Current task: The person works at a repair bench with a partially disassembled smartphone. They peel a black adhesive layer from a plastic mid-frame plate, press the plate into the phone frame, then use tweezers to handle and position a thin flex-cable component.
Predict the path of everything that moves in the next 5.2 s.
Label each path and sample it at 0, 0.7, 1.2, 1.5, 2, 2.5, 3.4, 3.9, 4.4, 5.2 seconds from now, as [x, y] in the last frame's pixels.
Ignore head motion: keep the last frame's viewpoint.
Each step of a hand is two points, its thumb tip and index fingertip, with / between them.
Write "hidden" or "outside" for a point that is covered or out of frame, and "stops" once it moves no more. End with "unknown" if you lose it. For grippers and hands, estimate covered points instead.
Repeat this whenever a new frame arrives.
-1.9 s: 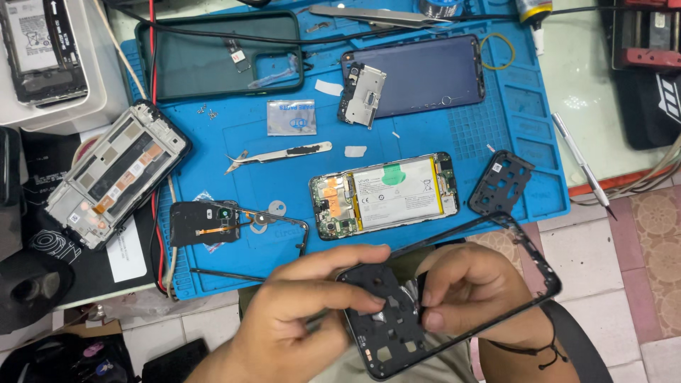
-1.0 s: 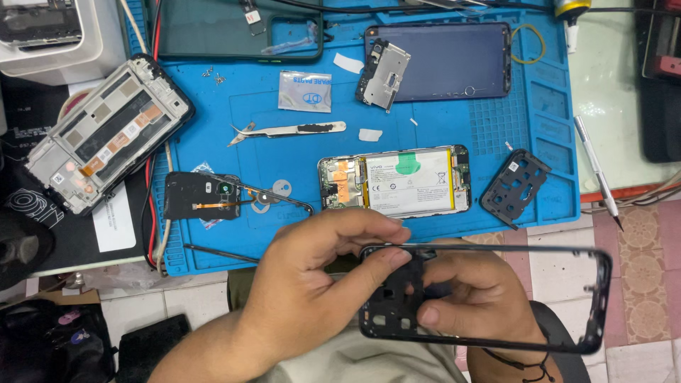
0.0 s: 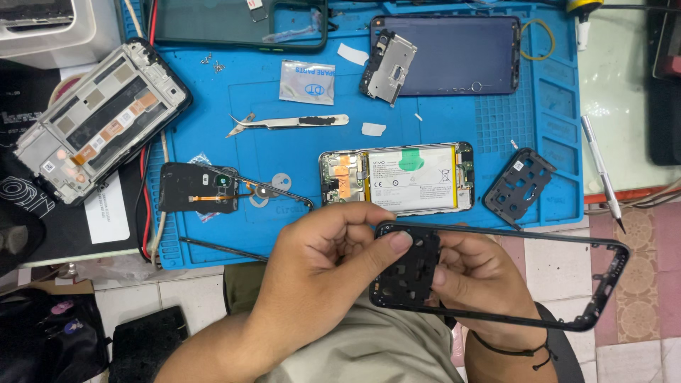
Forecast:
black phone frame with inner plate: [490, 274] [480, 281] [479, 281] [481, 281] [480, 282] [494, 304] [485, 321] [477, 314] [478, 303] [472, 304]
left hand: [396, 247]/[394, 224] [394, 249]/[387, 224] [394, 249]/[390, 226] [395, 250]/[389, 227] [395, 252]/[389, 229] [399, 270]/[394, 246] [390, 289]/[386, 266] [382, 282]/[376, 258] [390, 271]/[382, 246] [390, 267]/[384, 243]
right hand: [439, 272]/[423, 238] [444, 275]/[435, 245] [443, 274]/[434, 242] [442, 272]/[435, 244] [442, 272]/[436, 241] [453, 288]/[445, 262] [449, 304]/[445, 274] [449, 295]/[442, 269] [449, 307]/[423, 261] [447, 282]/[417, 274]

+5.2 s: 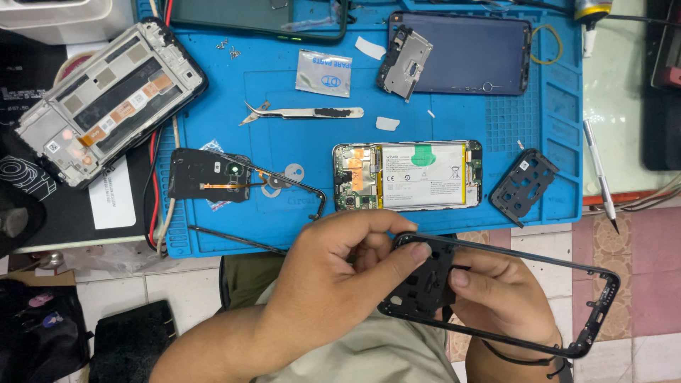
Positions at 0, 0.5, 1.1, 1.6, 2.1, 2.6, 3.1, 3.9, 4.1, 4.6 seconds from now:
black phone frame with inner plate: [492, 294] [495, 293] [505, 288] [521, 240] [500, 180] [507, 181] [505, 183] [485, 190] [489, 189] [513, 324]
left hand: [417, 256]/[411, 233] [427, 254]/[417, 229] [429, 273]/[435, 219] [415, 244]/[401, 194] [411, 227]/[390, 184] [397, 210]/[398, 178] [397, 212]/[398, 181] [404, 242]/[424, 203] [398, 244]/[414, 192] [417, 367]/[449, 285]
right hand: [461, 274]/[430, 266] [448, 301]/[429, 268] [455, 290]/[443, 255] [554, 225]/[468, 244] [465, 254]/[463, 227] [467, 252]/[467, 228] [469, 254]/[471, 232] [457, 261]/[456, 239] [454, 256]/[456, 239] [470, 271]/[474, 256]

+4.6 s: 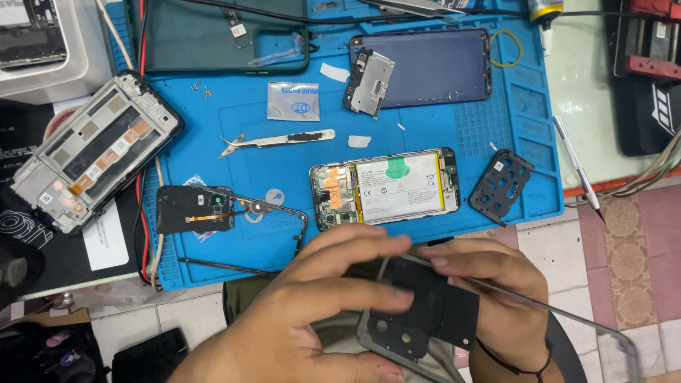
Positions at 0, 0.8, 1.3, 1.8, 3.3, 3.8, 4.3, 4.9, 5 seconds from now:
black phone frame with inner plate: [473, 330] [419, 311] [347, 254] [97, 330] [180, 219] [187, 215] stops
broken black frame with orange flex cable: [256, 229] [256, 229] [256, 229] [256, 229] [461, 205] [438, 229] [450, 236] [449, 261] [455, 259]
black camera cover plate: [195, 209] [195, 209] [195, 209] [195, 209] [355, 171] [347, 180] [334, 177] [352, 187] [349, 189]
left hand: [383, 381]/[398, 300] [350, 314]/[351, 261] [152, 365]/[141, 241] [25, 349]/[70, 291] [175, 257]/[109, 211] [191, 254]/[122, 211] [294, 245]/[283, 199] [311, 226]/[301, 175] [309, 226]/[299, 178]
right hand: [442, 279]/[443, 264] [507, 265]/[436, 264] [367, 339]/[378, 323] [175, 308]/[160, 274] [395, 179]/[385, 166] [384, 199]/[375, 184] [384, 209]/[373, 194] [384, 220]/[371, 210] [386, 220]/[375, 211]

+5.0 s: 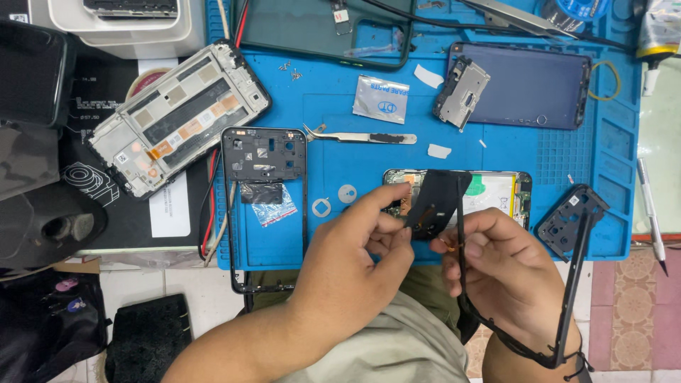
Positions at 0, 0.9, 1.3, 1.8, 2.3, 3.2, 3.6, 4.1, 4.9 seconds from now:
broken black frame with orange flex cable: [515, 287] [503, 306] [516, 327] [553, 316] [539, 282] [439, 312] [448, 317] [426, 327] [433, 315]
black camera cover plate: [436, 202] [460, 222] [428, 183] [309, 50] [294, 21] stops
left hand: [411, 239]/[407, 188] [420, 271]/[420, 201] [402, 226]/[399, 171] [286, 70]/[280, 37] [370, 159]/[338, 97] [406, 247]/[416, 230] [397, 267]/[401, 252] [385, 281]/[381, 265] [391, 271]/[388, 246]
right hand: [478, 243]/[465, 232] [469, 278]/[448, 254] [503, 293]/[487, 271] [513, 270]/[499, 248] [502, 247]/[494, 219] [446, 278]/[444, 252] [436, 299]/[427, 278] [421, 315]/[416, 289] [427, 305]/[427, 272]

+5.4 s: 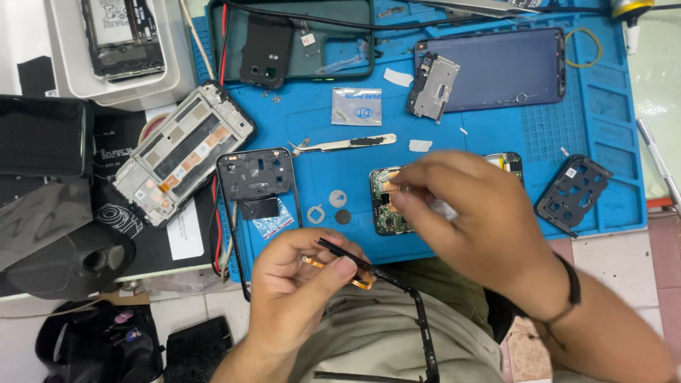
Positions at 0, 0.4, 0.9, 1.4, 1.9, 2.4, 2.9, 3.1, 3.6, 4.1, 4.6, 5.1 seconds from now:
broken black frame with orange flex cable: [388, 314] [326, 325] [314, 288] [308, 283] [306, 289] [312, 309] [312, 306] [314, 303] [320, 296] stops
curved metal tweezers: [349, 143] [310, 145] [376, 265] [384, 296] [381, 301] [359, 304] [373, 303] [359, 298] [348, 294] [343, 294] [337, 290] [345, 290]
left hand: [343, 268]/[337, 245] [280, 270]/[280, 268] [255, 255]/[254, 260] [268, 279]/[269, 280] [265, 284]/[266, 288] [278, 277]/[277, 281] [287, 277]/[289, 268] [282, 271]/[282, 272] [285, 266]/[282, 268] [278, 263]/[279, 266] [284, 260]/[283, 264] [284, 264]/[282, 269]
right hand: [401, 205]/[401, 184] [326, 161]/[315, 146] [355, 278]/[345, 245] [366, 314]/[348, 282] [363, 319]/[347, 284] [360, 321]/[356, 296] [361, 314]/[345, 283] [357, 311]/[345, 283] [359, 310]/[355, 288] [352, 311]/[348, 290] [345, 301]/[348, 291] [353, 308]/[349, 283]

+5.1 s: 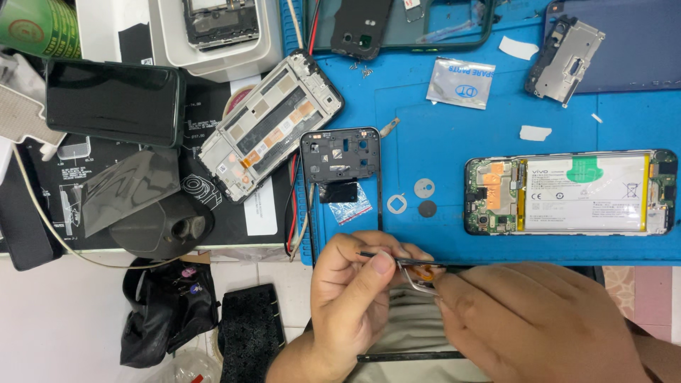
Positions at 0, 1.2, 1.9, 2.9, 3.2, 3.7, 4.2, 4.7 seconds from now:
broken black frame with orange flex cable: [417, 298] [432, 324] [447, 326] [471, 306] stops
curved metal tweezers: [428, 292] [483, 270] [479, 266] [511, 263] [517, 284] [506, 290] [494, 290] [493, 297]
left hand: [378, 261]/[376, 266] [407, 276]/[405, 266] [422, 280]/[424, 267] [409, 256]/[405, 257] [402, 254]/[398, 249] [406, 258]/[400, 256] stops
right hand: [452, 319]/[451, 292] [456, 302]/[452, 273] [456, 301]/[452, 279] [490, 282]/[475, 250] [510, 300]/[495, 251] [494, 309]/[496, 278] [489, 304]/[494, 282] [492, 315]/[493, 288]

